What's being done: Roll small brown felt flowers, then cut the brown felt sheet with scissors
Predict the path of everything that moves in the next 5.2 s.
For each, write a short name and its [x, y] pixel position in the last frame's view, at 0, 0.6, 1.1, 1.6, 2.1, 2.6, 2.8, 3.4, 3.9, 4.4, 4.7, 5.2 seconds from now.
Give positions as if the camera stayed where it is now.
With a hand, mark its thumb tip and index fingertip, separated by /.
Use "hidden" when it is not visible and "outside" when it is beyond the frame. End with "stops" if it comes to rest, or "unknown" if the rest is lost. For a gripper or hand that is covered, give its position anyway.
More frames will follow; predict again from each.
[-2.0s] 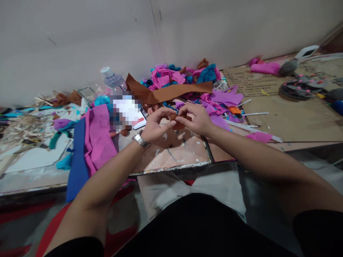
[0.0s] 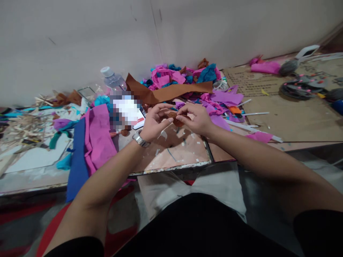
small brown felt piece: [175, 119] [176, 118] [177, 120] [177, 121] [178, 121] [174, 112] [175, 112] [176, 112] [178, 117] [179, 120] stops
left hand: [175, 121]/[172, 107] [175, 123]/[176, 107] [174, 119]/[175, 108] [175, 122]/[177, 110] [174, 120]/[175, 114] [169, 112]/[167, 107] [170, 112]/[168, 108] [170, 114]/[168, 110] [173, 118]/[172, 113] [176, 122]/[176, 113] [176, 123]/[175, 110] [174, 121]/[174, 104]
right hand: [176, 117]/[178, 117] [175, 118]/[178, 114] [176, 116]/[178, 116] [176, 116]/[179, 117] [177, 115]/[182, 112] [178, 114]/[184, 117] [174, 118]/[183, 120] [178, 113]/[185, 120] [179, 110]/[183, 114] [176, 116]/[180, 117] [176, 116]/[179, 118] [175, 119]/[175, 113]

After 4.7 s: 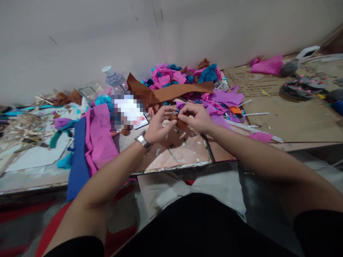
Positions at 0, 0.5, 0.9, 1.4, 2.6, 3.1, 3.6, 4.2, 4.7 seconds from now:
small brown felt piece: [180, 121] [178, 120] [176, 119] [175, 113] [176, 109] [176, 110] [180, 108] [177, 113] [177, 111]
left hand: [177, 123]/[176, 110] [175, 120]/[175, 104] [177, 123]/[178, 104] [169, 111]/[168, 118] [175, 115]/[170, 120] [173, 114]/[168, 117] [172, 119]/[170, 112] [171, 119]/[173, 117] [170, 115]/[167, 117]
right hand: [177, 116]/[180, 118] [176, 119]/[176, 112] [175, 127]/[169, 117] [177, 115]/[181, 112] [179, 110]/[179, 107] [178, 113]/[179, 109] [184, 108]/[179, 104] [179, 113]/[176, 109] [179, 111]/[178, 108]

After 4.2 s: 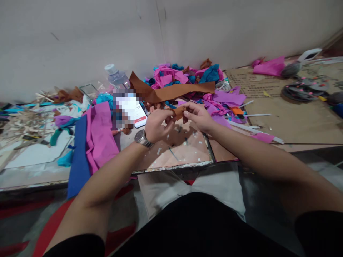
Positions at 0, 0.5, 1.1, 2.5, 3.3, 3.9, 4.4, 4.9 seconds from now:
small brown felt piece: [180, 112] [179, 111] [177, 112] [178, 111] [179, 111] [178, 113] [178, 116] [178, 120]
left hand: [173, 118]/[175, 117] [173, 114]/[169, 116] [168, 115]/[167, 120] [174, 110]/[171, 115] [175, 112]/[171, 116] [178, 116]/[174, 110] [179, 122]/[180, 115] [177, 126]/[180, 121]
right hand: [182, 112]/[178, 109] [182, 110]/[180, 108] [182, 112]/[179, 109] [182, 112]/[180, 106] [182, 112]/[180, 107] [179, 117]/[178, 111] [178, 119]/[177, 114] [178, 123]/[174, 117]

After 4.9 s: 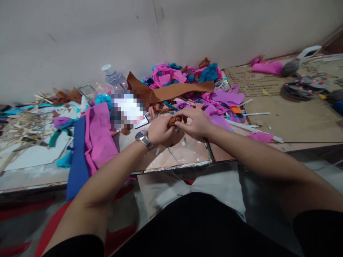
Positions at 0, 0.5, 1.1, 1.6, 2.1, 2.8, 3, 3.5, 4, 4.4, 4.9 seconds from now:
small brown felt piece: [176, 120] [179, 115] [178, 117] [179, 119] [178, 119] [174, 113] [176, 114] [181, 116] stops
left hand: [176, 126]/[178, 121] [176, 119]/[175, 111] [177, 120]/[176, 110] [177, 119]/[173, 112] [177, 120]/[174, 111] [170, 111]/[167, 107] [172, 112]/[169, 108] [176, 115]/[172, 112] [177, 116]/[173, 112] [176, 116]/[174, 113] [179, 120]/[174, 110]
right hand: [176, 123]/[173, 118] [176, 122]/[177, 114] [178, 118]/[178, 114] [179, 118]/[175, 113] [179, 116]/[176, 112] [179, 117]/[175, 107] [177, 121]/[173, 109] [182, 119]/[173, 111] stops

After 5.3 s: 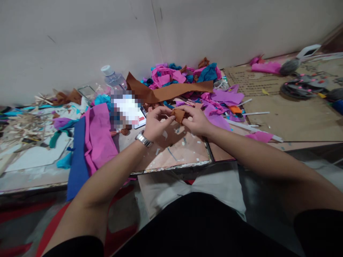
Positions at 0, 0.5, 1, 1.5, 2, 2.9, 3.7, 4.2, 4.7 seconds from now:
small brown felt piece: [179, 115] [180, 123] [178, 120] [178, 120] [176, 113] [176, 113] [178, 114] [176, 115] [177, 113]
right hand: [179, 120]/[173, 112] [175, 119]/[176, 116] [176, 117]/[178, 114] [176, 120]/[179, 115] [175, 119]/[178, 110] stops

